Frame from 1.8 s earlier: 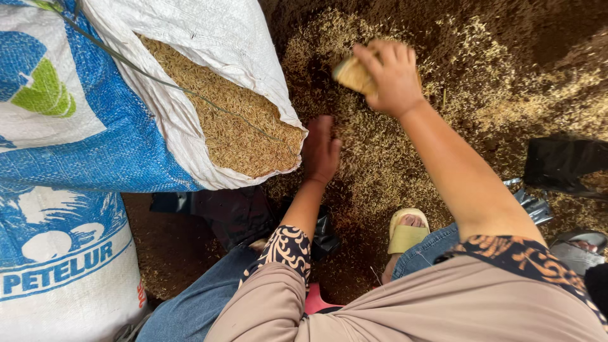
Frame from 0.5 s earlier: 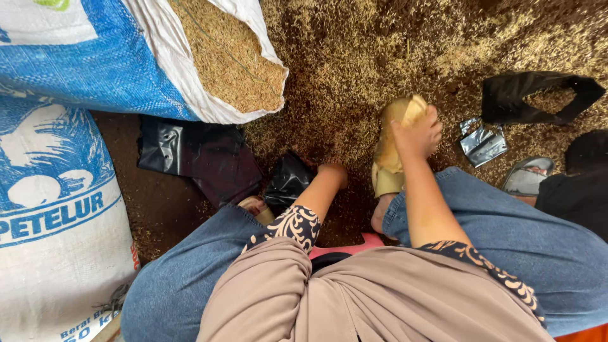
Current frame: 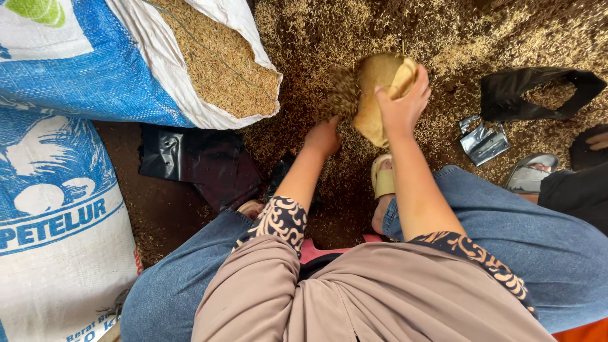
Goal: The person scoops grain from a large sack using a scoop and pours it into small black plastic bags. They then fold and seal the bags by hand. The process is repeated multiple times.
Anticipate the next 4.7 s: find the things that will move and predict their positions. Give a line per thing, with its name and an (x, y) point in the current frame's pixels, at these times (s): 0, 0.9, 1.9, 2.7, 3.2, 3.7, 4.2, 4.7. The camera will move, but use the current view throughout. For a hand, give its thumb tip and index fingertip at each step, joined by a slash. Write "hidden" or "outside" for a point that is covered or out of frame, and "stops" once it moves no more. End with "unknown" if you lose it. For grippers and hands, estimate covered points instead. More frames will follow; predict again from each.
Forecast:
yellow plastic scoop: (380, 95) (383, 82) (373, 74) (381, 78) (382, 41) (378, 87) (356, 108) (321, 91)
small black plastic bag: (283, 175) (305, 181) (343, 152) (338, 151) (327, 116) (316, 105) (313, 113) (318, 131)
left hand: (336, 137)/(335, 118) (286, 171)/(286, 155) (336, 73)/(313, 68) (324, 129)/(323, 121) (294, 92)/(284, 87) (300, 86)/(294, 83) (320, 131)/(318, 129) (290, 113)/(286, 108)
right hand: (378, 90)/(423, 63) (386, 82)/(423, 50) (377, 61)/(402, 46) (387, 66)/(390, 76) (395, 8)/(406, 14) (386, 57)/(401, 66) (366, 81)/(375, 98) (309, 109)/(337, 63)

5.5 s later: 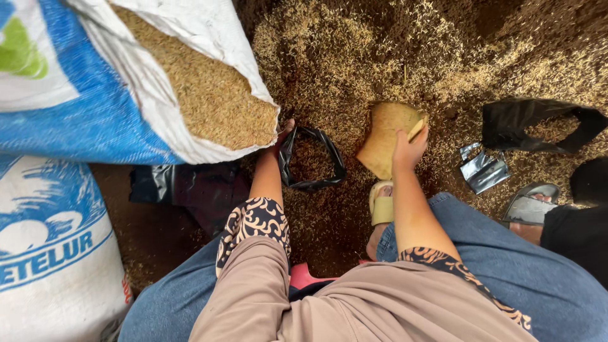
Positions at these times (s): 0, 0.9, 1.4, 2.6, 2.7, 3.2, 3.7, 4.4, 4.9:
yellow plastic scoop: (388, 139) (371, 117) (383, 113) (313, 135) (335, 124) (395, 96) stops
small black plastic bag: (312, 158) (312, 158) (312, 158) (303, 174) (303, 168) (304, 171) (318, 133) (330, 131) (339, 124)
left hand: (293, 121)/(273, 105) (331, 105)/(331, 97) (271, 133)/(295, 135) (285, 176)/(279, 178) (283, 174)/(277, 175) (285, 164)/(277, 166) (285, 148)/(279, 143) (313, 144)/(308, 139) (353, 147)/(350, 143)
right hand: (400, 133)/(429, 122) (373, 117)/(370, 116) (385, 111)/(397, 110) (287, 155)/(328, 123) (314, 130)/(355, 101) (320, 165)/(342, 156) (357, 129)/(357, 120) (350, 104)/(344, 96) (337, 134)/(336, 135)

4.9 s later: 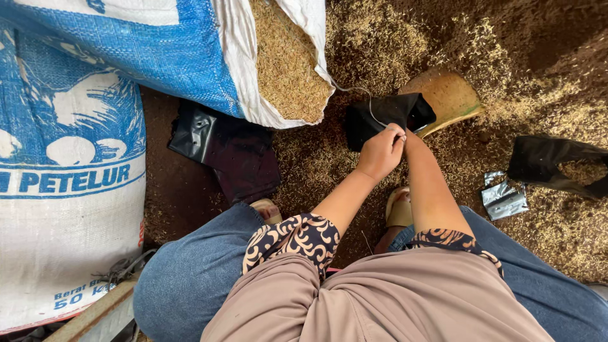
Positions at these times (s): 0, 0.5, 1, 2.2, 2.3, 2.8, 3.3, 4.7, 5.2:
small black plastic bag: (384, 118) (383, 118) (392, 117) (384, 116) (388, 121) (369, 129) (377, 138) (380, 131) (365, 129)
left hand: (403, 138)/(401, 134) (392, 138)/(387, 131) (381, 115)/(377, 107) (376, 92)/(375, 92) (368, 104)/(372, 102) (355, 142)/(341, 110) (384, 158)/(385, 156) (377, 160)/(369, 130) (351, 141)/(350, 136)
right hand: (377, 128)/(376, 128) (376, 123)/(373, 127) (371, 126)/(367, 134) (415, 127)/(417, 117) (415, 122)/(418, 116) (388, 119)/(390, 109) (372, 166)/(371, 153) (360, 154)/(359, 134) (341, 147)/(340, 141)

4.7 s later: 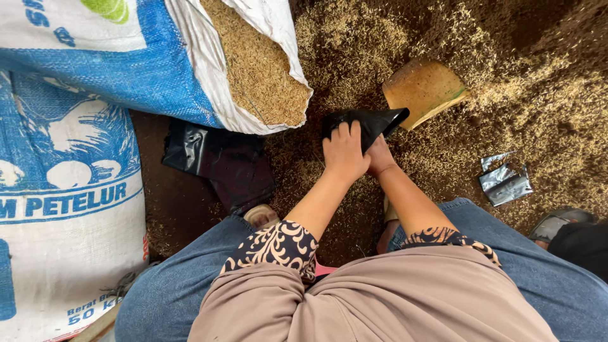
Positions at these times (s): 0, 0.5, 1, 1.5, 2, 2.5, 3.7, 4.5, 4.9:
small black plastic bag: (367, 125) (353, 126) (354, 138) (336, 136) (350, 129) (346, 138) (347, 138) (366, 123) (357, 142)
left hand: (364, 156)/(353, 126) (336, 139)/(334, 135) (334, 123)/(325, 119) (346, 172)/(337, 168) (335, 135)/(327, 135) (370, 163)/(367, 162) (318, 139)/(308, 143) (346, 111)/(343, 107) (321, 154)/(317, 153)
right hand: (348, 151)/(345, 131) (333, 145)/(332, 140) (382, 123)/(390, 112) (357, 120)/(366, 103) (377, 123)/(382, 117) (356, 140)/(355, 136) (388, 114)/(388, 103) (384, 123)/(389, 118) (388, 125)/(392, 116)

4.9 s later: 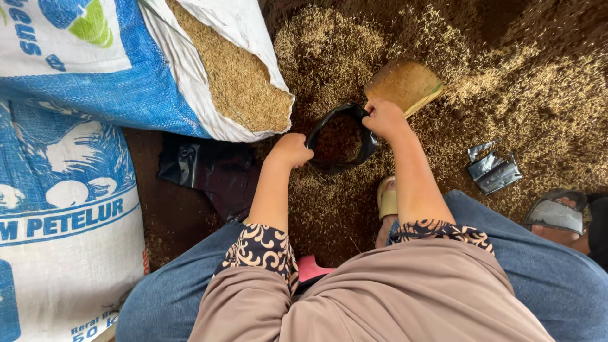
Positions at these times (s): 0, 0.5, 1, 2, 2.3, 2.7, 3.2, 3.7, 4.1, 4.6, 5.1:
yellow plastic scoop: (405, 86) (402, 87) (395, 87) (409, 75) (367, 101) (412, 65) (386, 62) stops
small black plastic bag: (340, 138) (345, 132) (345, 132) (339, 132) (331, 137) (337, 132) (342, 132) (482, 109) (561, 137) (526, 133) (526, 133)
left hand: (308, 152)/(304, 152) (328, 82)/(319, 80) (325, 81)/(295, 85) (326, 131)/(307, 116) (314, 115)/(307, 122) (318, 118)/(307, 123) (317, 122)/(312, 126) (349, 123)/(350, 124) (324, 154)/(316, 133) (250, 149)/(231, 136) (248, 156)/(226, 142)
right hand: (368, 119)/(371, 110) (430, 80)/(447, 85) (412, 94)/(432, 61) (418, 78)/(444, 46) (356, 110)/(404, 76) (410, 66)/(471, 55) (365, 140)/(374, 152) (527, 108)/(518, 104) (537, 142)/(520, 139) (332, 151)/(325, 148) (305, 167)/(288, 158)

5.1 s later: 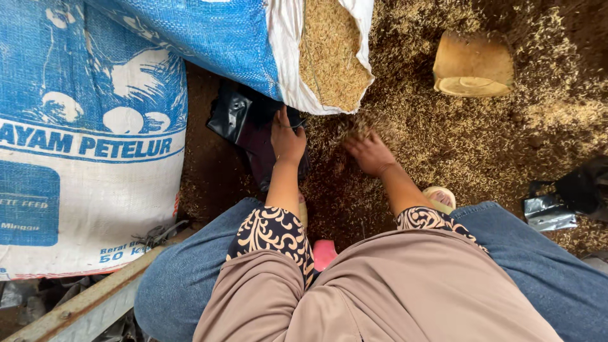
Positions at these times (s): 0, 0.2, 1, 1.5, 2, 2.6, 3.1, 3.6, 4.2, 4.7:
yellow plastic scoop: (473, 65) (473, 65) (473, 65) (473, 65) (515, 59) (527, 75) stops
left hand: (300, 125)/(282, 104) (301, 121)/(283, 101) (314, 121)/(301, 103) (337, 135)/(322, 115) (347, 97)/(330, 85) (407, 74)/(391, 54) (393, 40)/(372, 18) (415, 96)/(413, 86) (402, 107)/(395, 91) (311, 139)/(304, 118)
right hand: (356, 155)/(341, 140) (383, 122)/(371, 105) (392, 106)/(390, 91) (405, 142)/(427, 140) (452, 91)/(470, 79) (462, 49)/(454, 45) (414, 20)/outside (434, 93)/(430, 88) (454, 112)/(451, 100) (410, 120)/(407, 108)

